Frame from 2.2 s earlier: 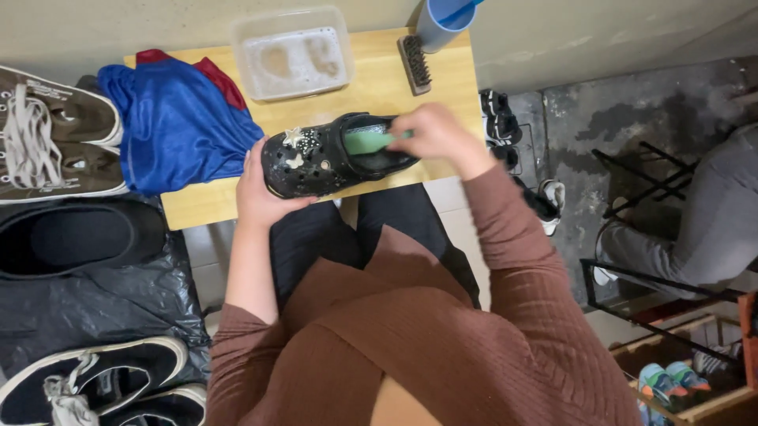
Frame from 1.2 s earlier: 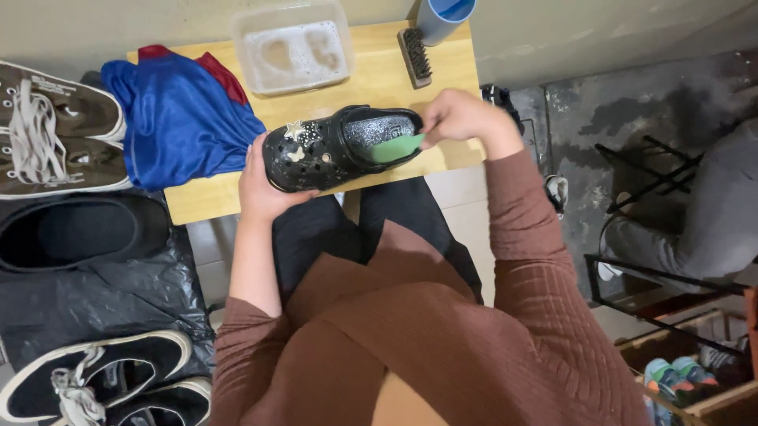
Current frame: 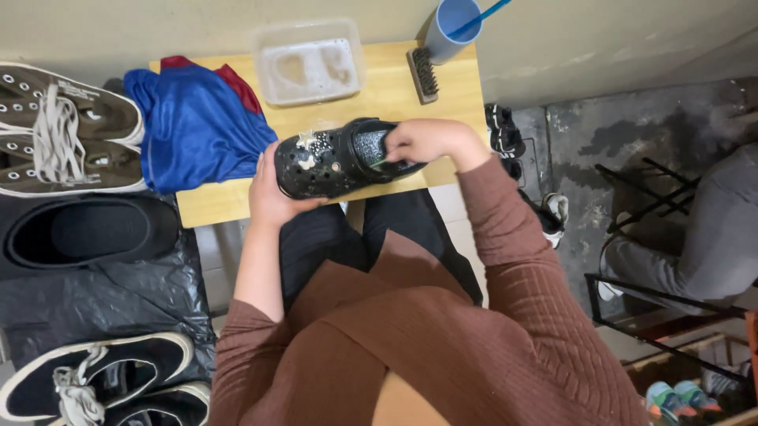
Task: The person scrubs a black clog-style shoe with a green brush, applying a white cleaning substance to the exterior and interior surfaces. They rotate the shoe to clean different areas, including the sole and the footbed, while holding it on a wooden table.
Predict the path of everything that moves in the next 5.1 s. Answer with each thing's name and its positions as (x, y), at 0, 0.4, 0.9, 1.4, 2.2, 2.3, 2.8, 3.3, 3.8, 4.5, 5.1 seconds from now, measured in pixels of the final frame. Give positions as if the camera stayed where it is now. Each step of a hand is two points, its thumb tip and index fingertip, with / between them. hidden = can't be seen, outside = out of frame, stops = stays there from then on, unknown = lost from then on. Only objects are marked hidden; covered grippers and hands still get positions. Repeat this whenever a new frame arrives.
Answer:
green brush: (384, 164) (375, 157) (382, 156) (367, 149) (374, 153) (375, 154) (379, 156) (396, 154) (416, 134) (374, 129) (375, 130)
right hand: (388, 159)/(392, 163) (372, 155)/(383, 159) (384, 148)/(391, 156) (362, 140)/(368, 152) (358, 149)/(363, 154) (358, 150)/(364, 156) (384, 151)/(395, 155) (408, 148)/(431, 152) (434, 138)/(441, 132) (392, 125)/(389, 128) (393, 119)/(394, 125)

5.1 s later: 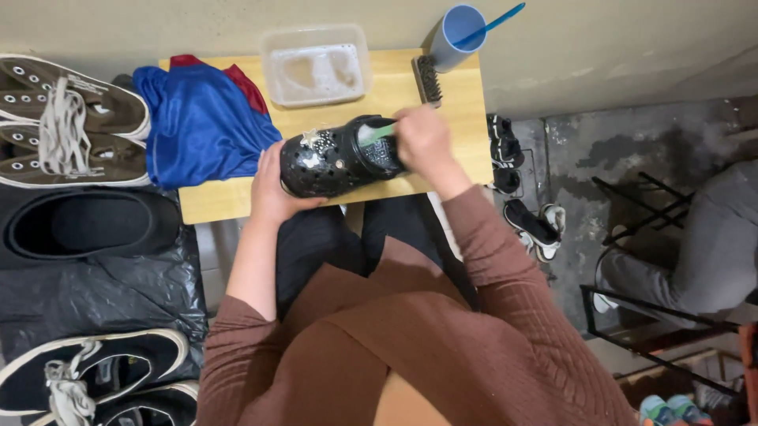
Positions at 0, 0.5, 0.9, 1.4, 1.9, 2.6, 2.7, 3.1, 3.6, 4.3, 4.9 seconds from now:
green brush: (380, 133) (385, 142) (384, 149) (379, 157) (375, 148) (373, 129) (395, 121) (409, 121) (405, 131) (425, 131) (362, 76)
right hand: (399, 122)/(399, 129) (390, 145)/(388, 130) (391, 145)/(389, 144) (381, 152)/(382, 154) (378, 142)/(378, 142) (382, 132)/(389, 132) (417, 115)/(425, 124) (433, 110)/(447, 124) (436, 128)/(426, 134) (445, 126)/(462, 144) (377, 80)/(385, 79)

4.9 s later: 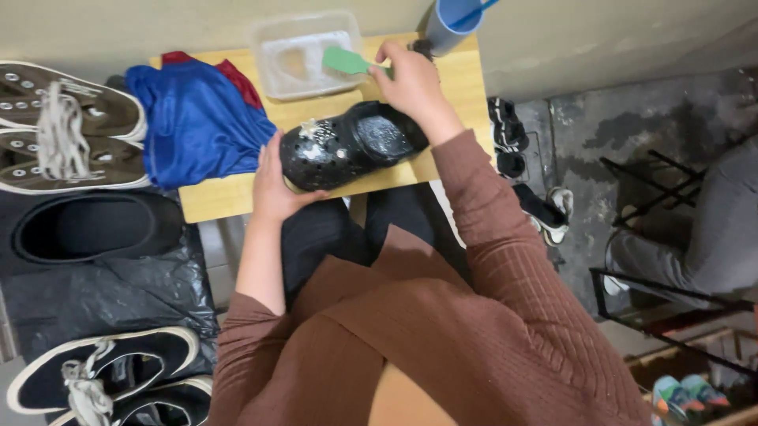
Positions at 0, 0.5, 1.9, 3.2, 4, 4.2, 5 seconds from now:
green brush: (355, 64) (361, 54) (428, 126) (428, 126) (391, 146) (376, 133) (414, 142)
right hand: (371, 67)/(379, 66) (371, 69)/(387, 66) (446, 137)/(456, 139) (446, 135)/(454, 131) (405, 148)/(419, 144) (388, 136)/(390, 144) (432, 133)/(440, 133)

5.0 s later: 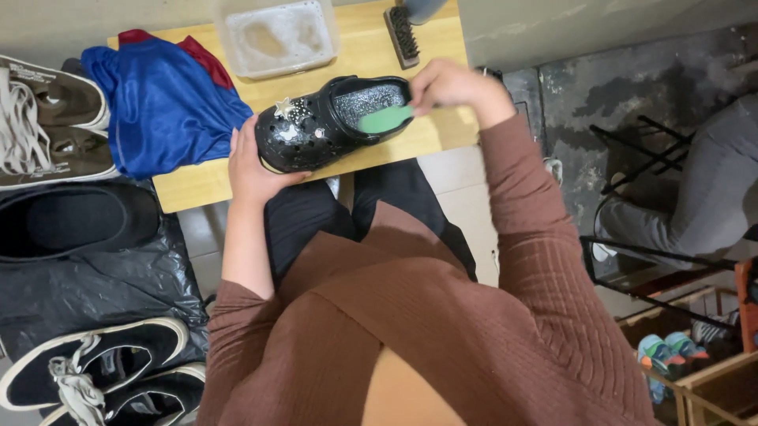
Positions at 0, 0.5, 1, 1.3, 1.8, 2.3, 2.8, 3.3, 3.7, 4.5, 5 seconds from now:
black clog with charms: (333, 123) (335, 124) (334, 124) (334, 124) (335, 123) (332, 123) (331, 125) (334, 122) (323, 126) (332, 135) (306, 115)
green brush: (393, 117) (422, 103) (409, 95) (410, 86) (391, 92) (380, 88) (369, 87) (389, 20) (309, 34) (343, 14) (396, 76)
left hand: (309, 174)/(259, 116) (310, 175)/(260, 117) (308, 176)/(259, 118) (307, 176)/(256, 117) (308, 174)/(262, 116) (305, 176)/(259, 118) (307, 178)/(264, 121) (305, 176)/(260, 119) (312, 184)/(260, 117) (323, 189)/(263, 138) (290, 165)/(209, 124)
right hand: (411, 107)/(419, 107) (440, 90)/(441, 90) (431, 91)/(432, 85) (434, 83)/(437, 80) (424, 84)/(434, 78) (399, 85)/(417, 83) (393, 80)/(384, 76) (408, 37)/(431, 37) (322, 31)/(331, 24) (366, 30)/(369, 24) (415, 107)/(413, 100)

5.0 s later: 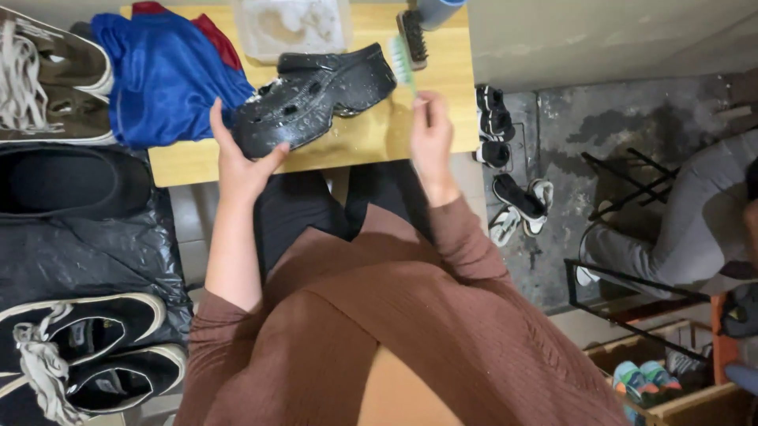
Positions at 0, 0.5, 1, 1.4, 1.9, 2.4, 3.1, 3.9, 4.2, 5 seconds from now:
black clog with charms: (314, 98) (318, 102) (318, 101) (322, 97) (321, 99) (322, 99) (322, 97) (330, 100) (337, 102) (340, 94)
green brush: (406, 71) (367, 98) (393, 82) (365, 115) (399, 86) (384, 84) (365, 102) (291, 163) (303, 160) (322, 136)
left hand: (293, 146)/(216, 95) (292, 148)/(245, 103) (294, 147)/(249, 101) (298, 148)/(244, 93) (300, 150)/(247, 96) (304, 151)/(248, 96) (314, 148)/(253, 96) (306, 161)/(264, 100) (311, 163)/(277, 102) (308, 161)/(284, 95)
right hand: (421, 104)/(420, 96) (376, 128)/(384, 145) (399, 114)/(393, 122) (376, 150)/(377, 157) (399, 115)/(398, 122) (395, 116)/(400, 124) (372, 134)/(372, 142) (321, 187)/(329, 200) (331, 189)/(341, 205) (348, 166)/(352, 189)

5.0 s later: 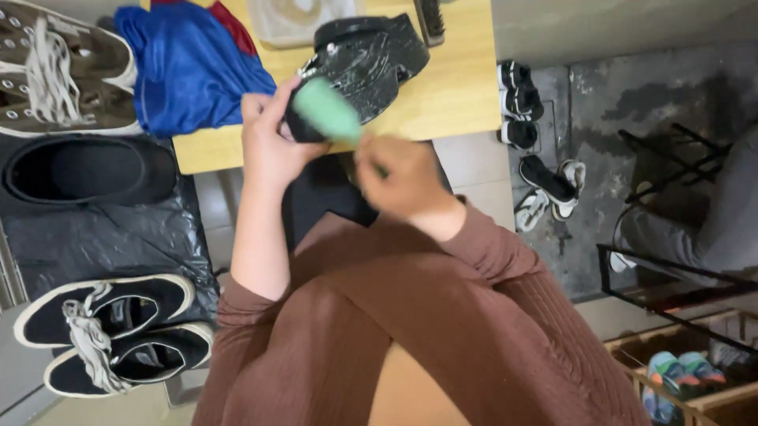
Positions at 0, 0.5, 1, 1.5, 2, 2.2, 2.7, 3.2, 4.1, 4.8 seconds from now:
black clog with charms: (354, 73) (360, 78) (363, 83) (366, 85) (364, 79) (365, 77) (361, 72) (357, 63) (347, 70) (348, 81)
green brush: (334, 117) (368, 82) (358, 86) (354, 107) (348, 121) (345, 124) (362, 87) (350, 123) (373, 104) (395, 67)
left hand: (324, 145)/(298, 78) (335, 140)/(313, 75) (333, 149)/(313, 83) (331, 154)/(321, 90) (334, 148)/(322, 82) (342, 148)/(317, 79) (350, 133)/(313, 73) (343, 131)/(303, 69) (338, 137)/(295, 83) (319, 151)/(289, 88)
right hand: (361, 147)/(366, 171) (389, 107)/(396, 129) (379, 106)/(379, 112) (375, 127)/(384, 140) (383, 145)/(391, 157) (374, 137)/(382, 154) (387, 118)/(401, 145) (380, 151)/(390, 180) (399, 140)/(400, 155) (404, 100)/(404, 104)

